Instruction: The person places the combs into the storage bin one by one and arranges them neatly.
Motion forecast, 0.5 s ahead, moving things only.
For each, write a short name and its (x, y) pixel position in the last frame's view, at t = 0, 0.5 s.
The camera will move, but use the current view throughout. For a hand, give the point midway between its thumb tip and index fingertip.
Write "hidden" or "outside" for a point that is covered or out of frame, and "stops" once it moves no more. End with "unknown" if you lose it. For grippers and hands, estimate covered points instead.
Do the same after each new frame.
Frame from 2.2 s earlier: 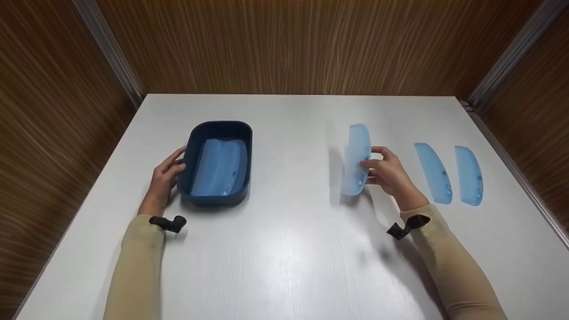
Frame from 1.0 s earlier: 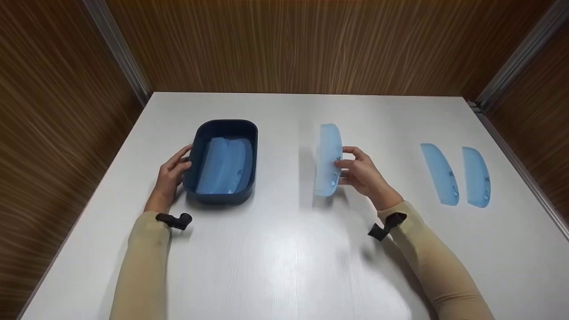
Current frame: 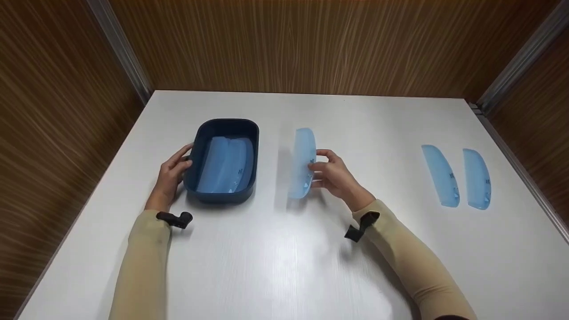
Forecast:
translucent light blue comb: (302, 164) (288, 158)
right hand: (315, 158) (301, 152)

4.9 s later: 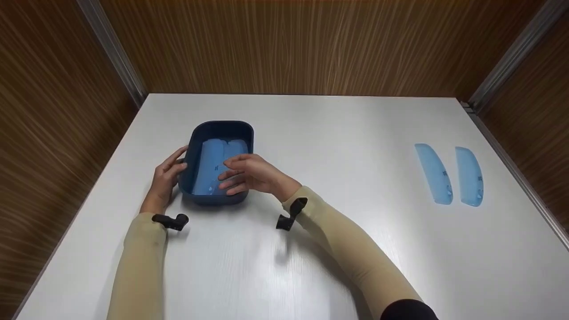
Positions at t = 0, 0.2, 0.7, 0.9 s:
right hand: (230, 162) (234, 162) (248, 164) (252, 164)

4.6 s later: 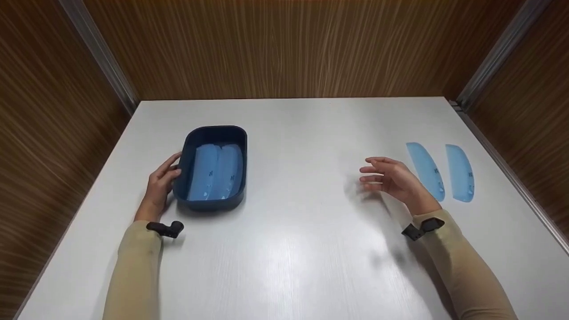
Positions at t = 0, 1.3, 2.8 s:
right hand: (372, 159) (436, 149) unknown

